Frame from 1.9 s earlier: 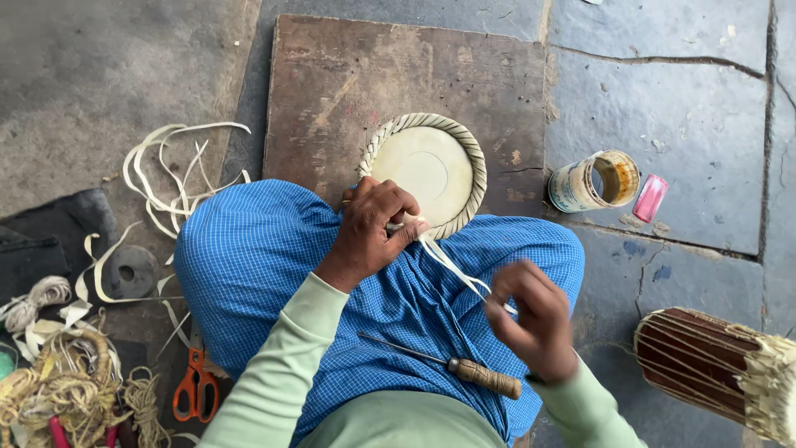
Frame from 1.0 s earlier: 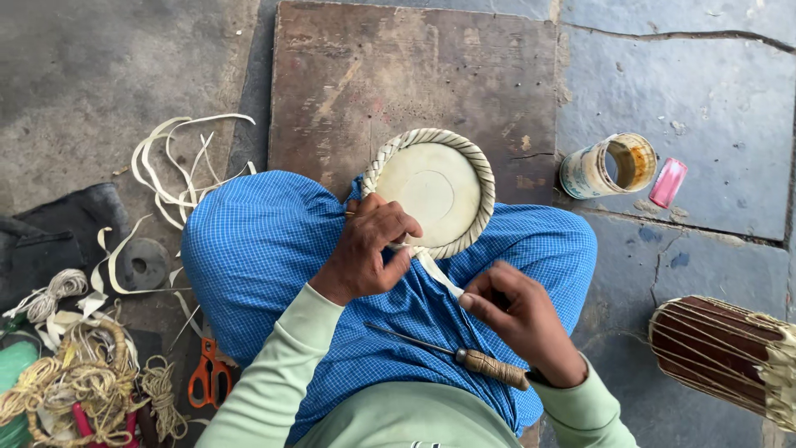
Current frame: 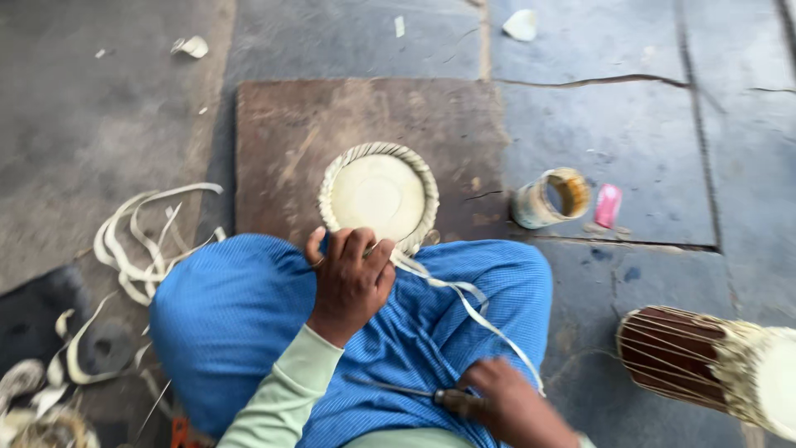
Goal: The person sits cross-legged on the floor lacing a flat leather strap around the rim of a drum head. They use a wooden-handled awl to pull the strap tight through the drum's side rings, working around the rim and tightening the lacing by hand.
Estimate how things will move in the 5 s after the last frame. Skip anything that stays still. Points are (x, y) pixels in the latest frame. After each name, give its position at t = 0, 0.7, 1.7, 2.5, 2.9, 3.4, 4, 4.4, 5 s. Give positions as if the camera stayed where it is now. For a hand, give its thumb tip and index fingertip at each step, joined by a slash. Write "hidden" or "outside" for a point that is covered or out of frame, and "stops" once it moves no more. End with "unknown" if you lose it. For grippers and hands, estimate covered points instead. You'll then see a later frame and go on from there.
small drum with cream head and braided rim: (378, 204) (358, 207) (370, 209) (373, 206) (372, 195) (364, 193) (367, 193) (361, 195) (363, 202)
wooden-handled awl: (439, 397) (438, 379) (469, 300) (478, 291) (467, 250) (468, 241) (475, 255) (465, 259) (419, 282)
flat cream leather lacing strap: (473, 305) (368, 162) (371, 160) (376, 154) (365, 94) (363, 95) (366, 99) (358, 99) (361, 150)
left hand: (392, 262)/(395, 247) (364, 191)/(346, 199) (408, 221)/(373, 188) (417, 218)/(378, 185) (410, 182)/(366, 159) (401, 181)/(359, 162) (405, 181)/(365, 169) (401, 181)/(364, 169) (387, 184)/(371, 175)
right hand: (467, 410)/(460, 379) (454, 376)/(452, 364) (486, 331)/(485, 293) (492, 331)/(490, 290) (481, 285)/(482, 247) (476, 282)/(479, 246) (495, 282)/(480, 258) (466, 294)/(457, 269) (425, 297)/(411, 286)

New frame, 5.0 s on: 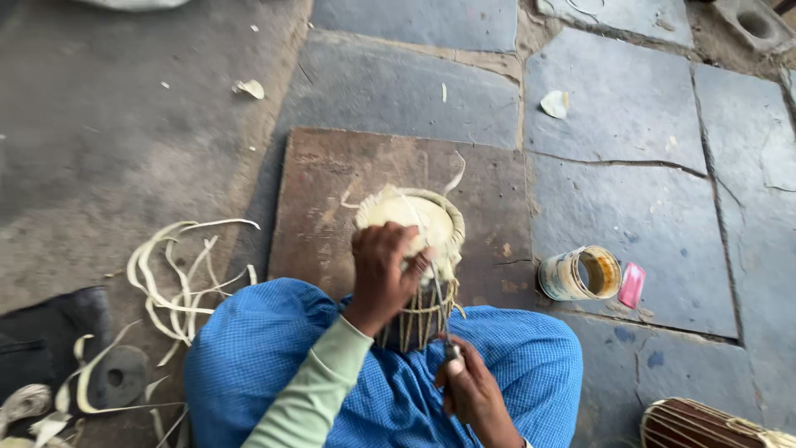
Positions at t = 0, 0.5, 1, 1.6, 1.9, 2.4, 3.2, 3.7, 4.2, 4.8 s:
wooden-handled awl: (449, 346) (448, 351) (458, 360) stops
flat cream leather lacing strap: (414, 214) (435, 224) (452, 319) (440, 261) (376, 210) (449, 182) (427, 185) (415, 180) (416, 179) (367, 231)
left hand: (436, 250)/(420, 238) (428, 266)/(423, 263) (421, 263)/(426, 257) (426, 263)/(415, 245) (425, 263)/(429, 258) (438, 279)/(433, 269) (431, 265)/(423, 268) (439, 269)/(431, 265) (441, 272)/(434, 268) (442, 275)/(431, 267)
right hand: (453, 362)/(437, 347) (453, 331)/(454, 303) (478, 355)/(461, 345) (450, 265)/(445, 262) (431, 297)/(429, 293) (440, 283)/(429, 287) (463, 321)/(454, 319) (456, 276)/(466, 250) (443, 274)/(447, 270) (456, 323)/(469, 303)

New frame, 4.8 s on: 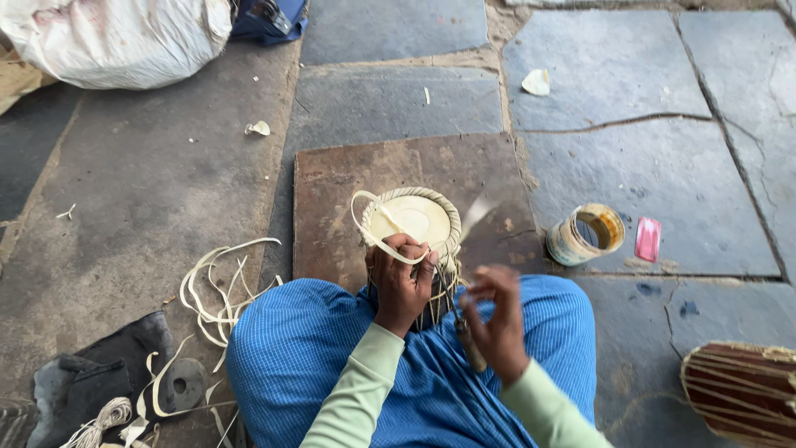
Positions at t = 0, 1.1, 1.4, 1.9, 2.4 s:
small drum with cream head and braided rim: (413, 254) (438, 246) (411, 250) (408, 257) (406, 257)
wooden-handled awl: (461, 325) (523, 344) (495, 435) stops
flat cream leather lacing strap: (361, 224) (466, 160) (385, 189) (441, 290) (454, 343)
left hand: (437, 254)/(427, 249) (473, 226)/(464, 223) (422, 234)/(416, 232) (428, 261)/(423, 253) (416, 247)/(413, 228)
right hand: (458, 295)/(467, 275) (518, 383)/(518, 360) outside/(491, 431) (465, 329)/(470, 327) (467, 325)/(465, 305)

